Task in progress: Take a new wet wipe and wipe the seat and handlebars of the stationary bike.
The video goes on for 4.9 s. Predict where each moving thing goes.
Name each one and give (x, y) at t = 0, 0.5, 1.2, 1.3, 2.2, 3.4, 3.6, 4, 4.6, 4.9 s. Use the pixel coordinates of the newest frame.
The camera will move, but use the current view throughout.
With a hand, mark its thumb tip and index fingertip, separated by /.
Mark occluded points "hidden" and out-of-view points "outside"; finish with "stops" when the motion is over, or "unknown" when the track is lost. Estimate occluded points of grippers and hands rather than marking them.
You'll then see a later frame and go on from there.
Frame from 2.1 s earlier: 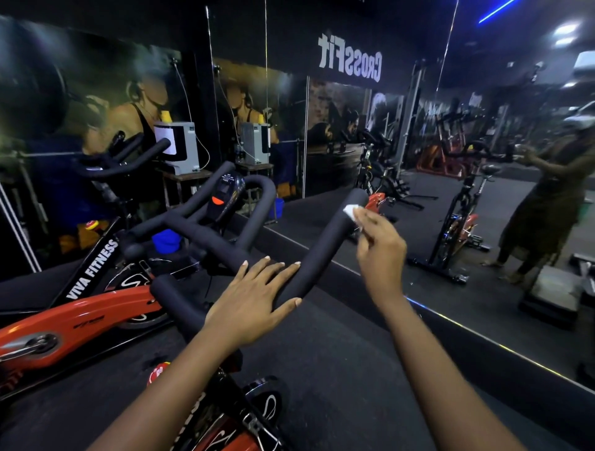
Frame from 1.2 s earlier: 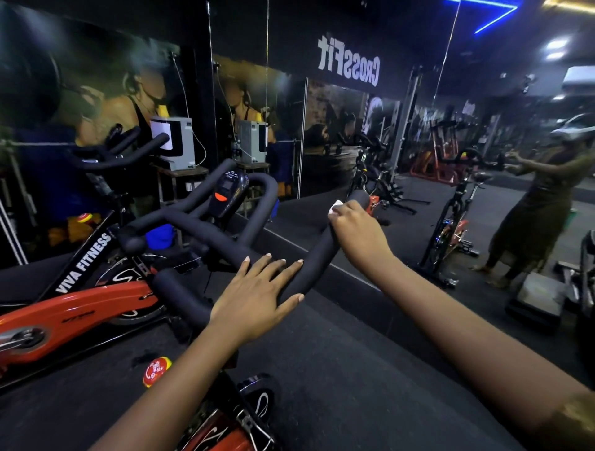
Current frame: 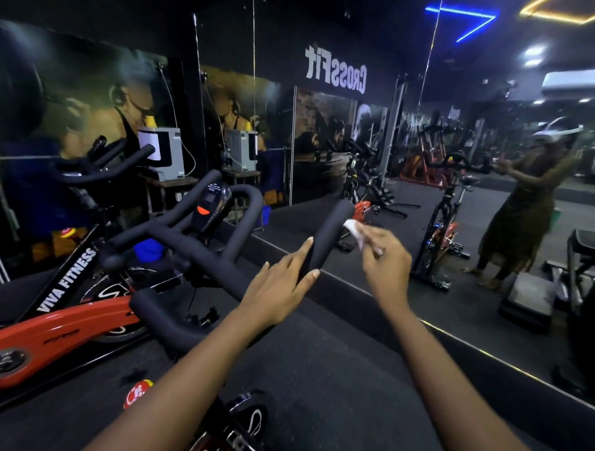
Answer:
small white wet wipe: (354, 230) (353, 212) (332, 244) (321, 257) (209, 258) (251, 199) (237, 230) (251, 183) (235, 234) (223, 171)
left hand: (318, 270)/(312, 232) (323, 279)/(315, 234) (320, 279)/(314, 235) (315, 283)/(309, 241) (218, 276)/(200, 240) (236, 270)/(227, 241) (236, 270)/(227, 241) (236, 270)/(227, 242) (236, 271)/(227, 243) (208, 258)/(202, 233)
right hand: (364, 246)/(358, 227) (366, 224)/(356, 206) (333, 262)/(334, 242) (325, 279)/(324, 257) (226, 256)/(209, 256) (263, 207)/(251, 202) (249, 235)/(233, 229) (260, 190)/(249, 183) (252, 244)/(232, 234) (238, 178)/(222, 168)

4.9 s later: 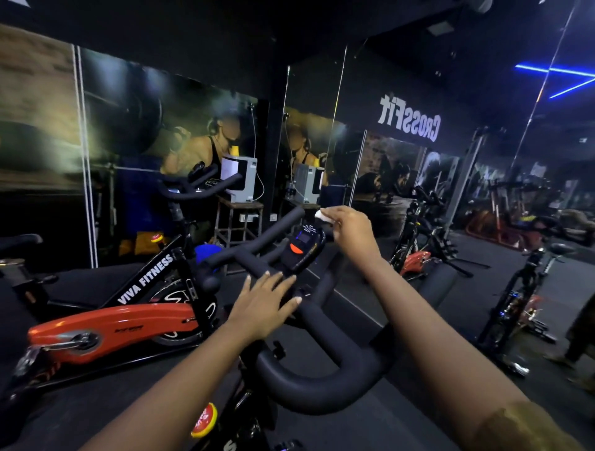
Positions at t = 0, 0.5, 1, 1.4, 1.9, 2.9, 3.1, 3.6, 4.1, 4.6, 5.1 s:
small white wet wipe: (324, 216) (301, 255) (289, 253) (285, 248) (307, 226) (320, 254) (310, 258) (336, 244) (310, 291) (310, 315) (194, 419)
left hand: (298, 298)/(293, 271) (300, 300)/(293, 275) (299, 310)/(295, 281) (298, 307)/(294, 282) (297, 308)/(295, 280) (298, 309)/(295, 279) (297, 308)/(294, 279) (298, 308)/(295, 280) (296, 308)/(296, 279) (279, 310)/(281, 281) (158, 439)/(169, 395)
right hand: (336, 225)/(322, 212) (311, 271)/(301, 263) (296, 265)/(293, 265) (286, 263)/(288, 261) (317, 237)/(310, 225) (325, 267)/(319, 247) (321, 279)/(310, 258) (346, 255)/(335, 245) (322, 307)/(309, 299) (326, 327)/(310, 311) (219, 439)/(200, 413)

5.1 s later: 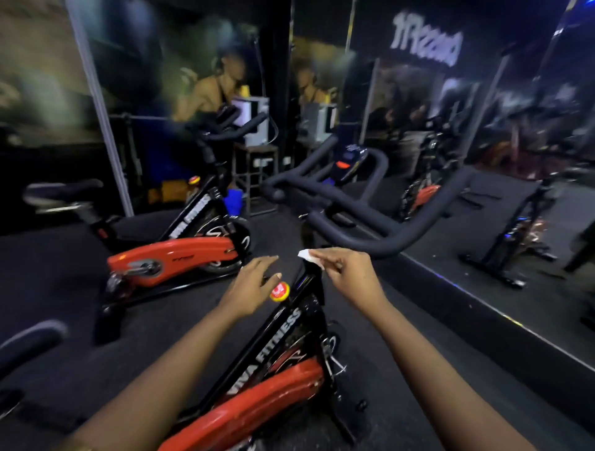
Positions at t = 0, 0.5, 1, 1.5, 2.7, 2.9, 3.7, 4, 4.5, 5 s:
small white wet wipe: (308, 256) outside outside outside (95, 225) (140, 203) (261, 170) (273, 183) (277, 181) (262, 184)
left hand: (281, 274)/(277, 256) outside unknown
right hand: (325, 265)/(311, 252) outside outside outside (91, 228)/(100, 222) (135, 207)/(144, 201) (254, 177)/(263, 169) (263, 191)/(274, 185) (265, 187)/(277, 184) (251, 193)/(261, 183)

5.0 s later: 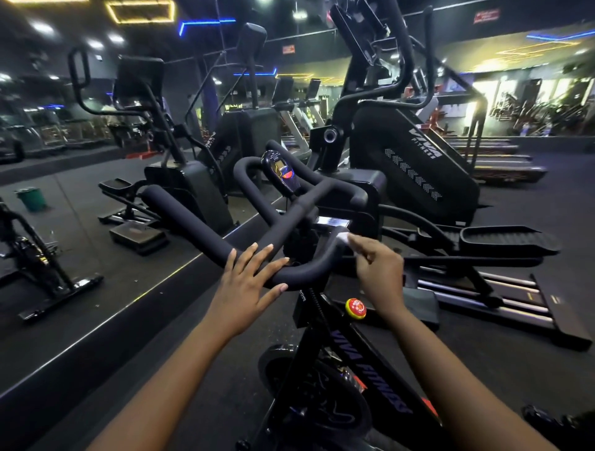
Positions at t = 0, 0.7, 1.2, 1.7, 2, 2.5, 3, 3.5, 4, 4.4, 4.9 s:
small white wet wipe: (344, 238) (346, 243) (307, 267) (250, 268) (292, 257) (282, 220) (284, 215) (257, 178) (267, 204) (237, 176) (270, 211)
left hand: (285, 282)/(283, 257) (284, 280)/(283, 259) (286, 290)/(282, 250) (248, 276)/(218, 265) (255, 253)/(215, 252) (255, 247)/(215, 252) (255, 246)/(215, 250) (267, 231)/(231, 212) stops
right hand: (358, 256)/(347, 236) (354, 262)/(353, 241) (316, 294)/(305, 271) (264, 278)/(257, 274) (308, 259)/(291, 257) (292, 224)/(280, 222) (297, 212)/(278, 208) (270, 185)/(258, 181) (287, 219)/(266, 214) (243, 176)/(230, 176) (290, 217)/(275, 219)

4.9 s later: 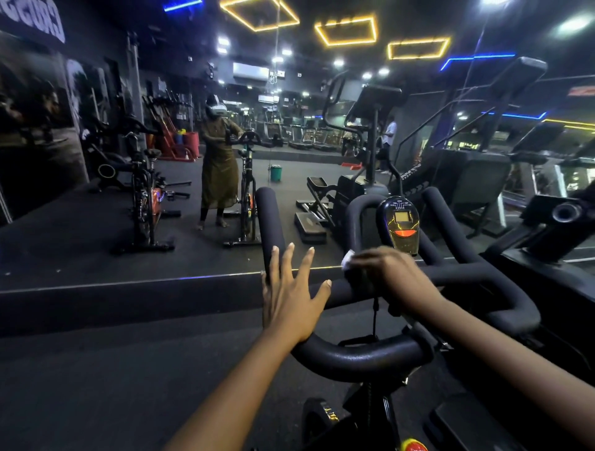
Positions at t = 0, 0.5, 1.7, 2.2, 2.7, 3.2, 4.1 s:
small white wet wipe: (348, 260) (352, 256) (395, 198) (406, 205) (406, 246) (362, 248) (269, 236)
left hand: (327, 278)/(310, 242) (325, 276)/(307, 240) (326, 279)/(315, 246) (326, 279)/(316, 246) (327, 278)/(316, 247) (321, 276)/(304, 240) (287, 262)/(264, 248)
right hand: (367, 281)/(349, 272) (365, 272)/(346, 260) (403, 227)/(393, 202) (421, 233)/(406, 207) (416, 276)/(406, 246) (388, 281)/(371, 250) (292, 250)/(267, 239)

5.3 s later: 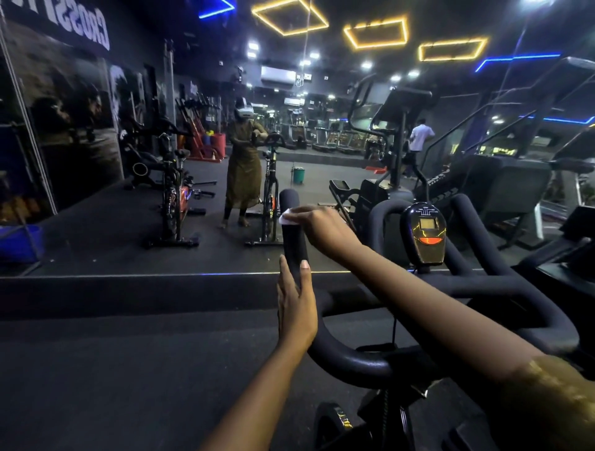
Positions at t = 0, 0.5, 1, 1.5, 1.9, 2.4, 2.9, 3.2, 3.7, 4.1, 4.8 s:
small white wet wipe: (287, 218) (294, 226) (300, 235) (305, 265) (181, 426) hidden hidden hidden hidden hidden hidden
left hand: (303, 263)/(282, 252) (300, 262)/(282, 251) (300, 263)/(284, 252) (298, 265)/(279, 254) (164, 425)/(146, 384) unknown
right hand: (305, 222)/(284, 213) (322, 287)/(304, 278) (314, 243)/(301, 230) (331, 271)/(310, 259) (200, 409)/(183, 401) unknown

